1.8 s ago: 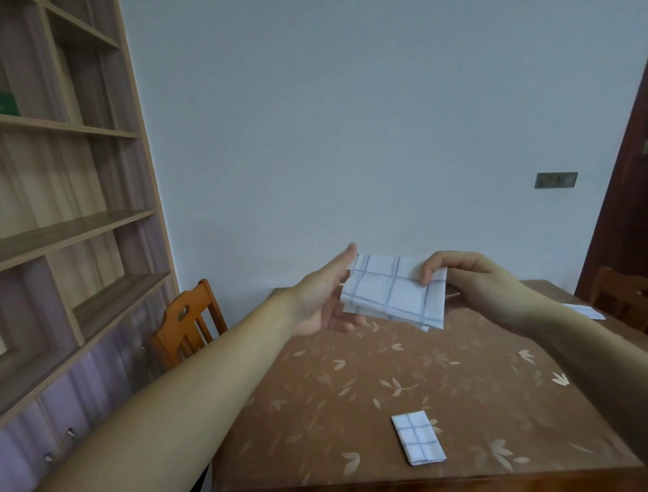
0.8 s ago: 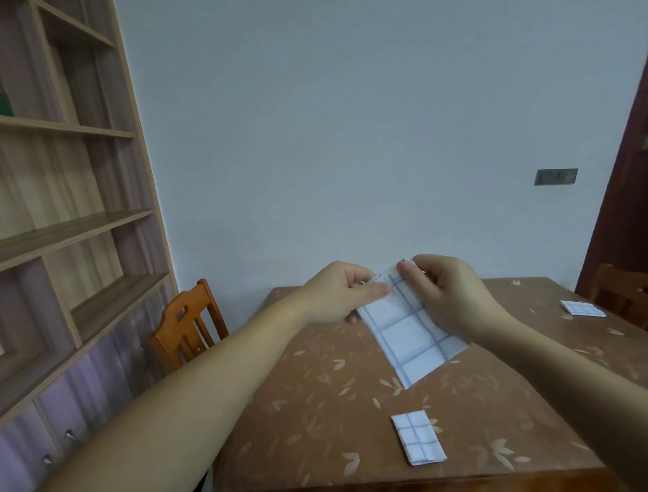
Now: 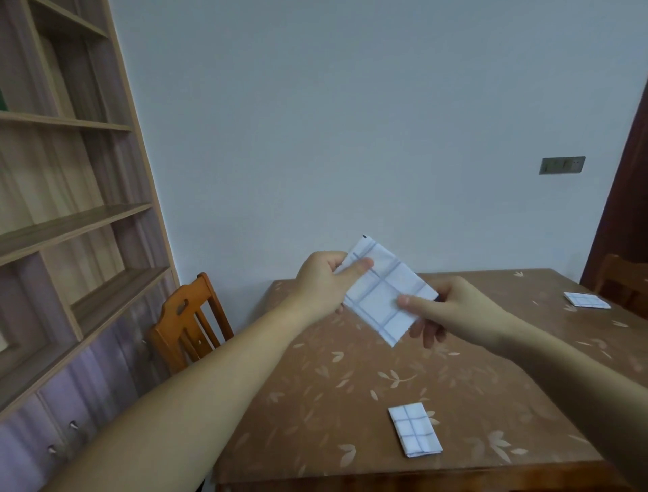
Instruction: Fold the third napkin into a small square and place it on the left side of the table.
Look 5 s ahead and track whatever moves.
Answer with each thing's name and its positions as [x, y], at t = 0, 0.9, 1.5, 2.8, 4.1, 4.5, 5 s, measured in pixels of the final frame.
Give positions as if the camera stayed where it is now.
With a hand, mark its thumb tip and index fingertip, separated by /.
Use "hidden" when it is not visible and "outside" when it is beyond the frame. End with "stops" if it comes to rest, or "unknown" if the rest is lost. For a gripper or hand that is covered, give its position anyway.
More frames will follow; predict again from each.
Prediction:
white checked napkin: [383, 289] [397, 289] [328, 358] [261, 361] [271, 329] [271, 328] [269, 323]
left hand: [368, 258]/[353, 285] [371, 266]/[355, 296] [305, 346]/[311, 356] [246, 374]/[244, 375] [263, 345]/[256, 336] [262, 339]/[258, 334] [260, 333]/[258, 326]
right hand: [394, 298]/[406, 322] [405, 320]/[404, 335] [341, 339]/[335, 347] [274, 372]/[268, 372] [269, 343]/[279, 326] [271, 335]/[279, 327] [270, 334]/[277, 323]

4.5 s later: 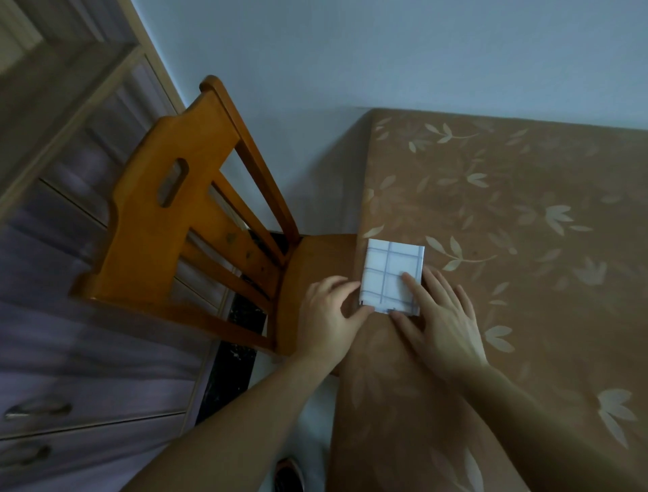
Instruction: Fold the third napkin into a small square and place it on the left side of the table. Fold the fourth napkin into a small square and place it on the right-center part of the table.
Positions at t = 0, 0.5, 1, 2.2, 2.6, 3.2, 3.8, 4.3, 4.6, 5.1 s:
white checked napkin: [391, 277] [385, 261] stops
left hand: [370, 304]/[356, 280] [365, 287]/[356, 262] [362, 286]/[354, 263] outside unknown
right hand: [396, 308]/[406, 272] [388, 290]/[399, 256] [389, 288]/[399, 257] outside unknown

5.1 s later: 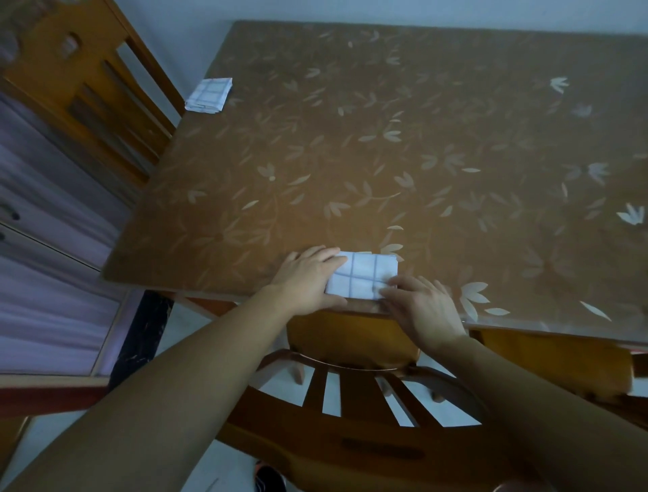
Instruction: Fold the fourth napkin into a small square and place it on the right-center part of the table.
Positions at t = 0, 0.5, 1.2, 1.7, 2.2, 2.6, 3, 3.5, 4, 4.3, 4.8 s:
left hand: [348, 297]/[346, 250] [350, 300]/[345, 256] [348, 301]/[334, 245] outside unknown
right hand: [388, 304]/[385, 300] [389, 306]/[389, 310] [505, 284]/[511, 237] outside unknown

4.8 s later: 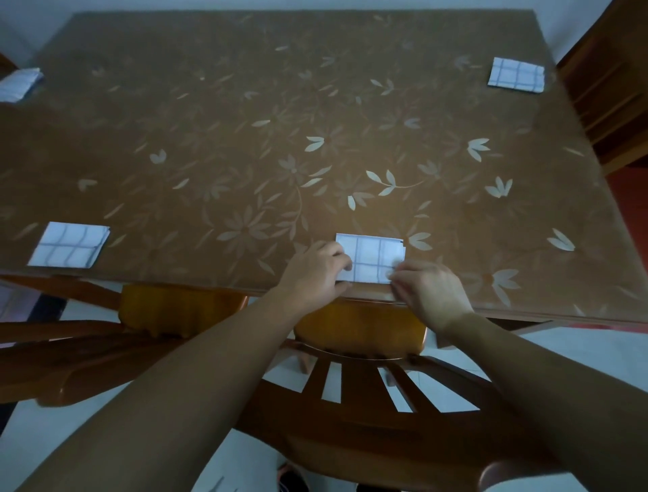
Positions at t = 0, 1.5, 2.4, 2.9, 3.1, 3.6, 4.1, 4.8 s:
left hand: [353, 279]/[350, 261] [348, 286]/[348, 246] [400, 317]/[376, 258] outside outside outside outside outside
right hand: [396, 283]/[398, 291] [392, 293]/[390, 291] [572, 292]/[578, 248] outside outside outside outside outside

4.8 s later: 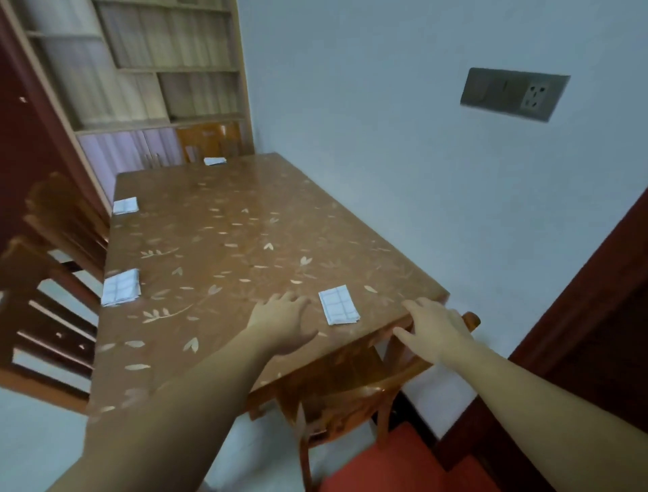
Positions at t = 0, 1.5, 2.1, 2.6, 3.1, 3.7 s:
white checked napkin: [339, 304] [341, 307] [340, 308] [342, 312] [345, 320] [345, 322]
left hand: [320, 328]/[312, 296] [326, 313]/[329, 302] [335, 321]/[330, 327] [333, 324]/[329, 325] [338, 335]/[332, 337] [339, 329]/[326, 311]
right hand: [392, 324]/[397, 299] [362, 308]/[358, 313] [367, 317]/[368, 316] [364, 319]/[366, 320] [364, 326]/[368, 327] [358, 323]/[350, 308]

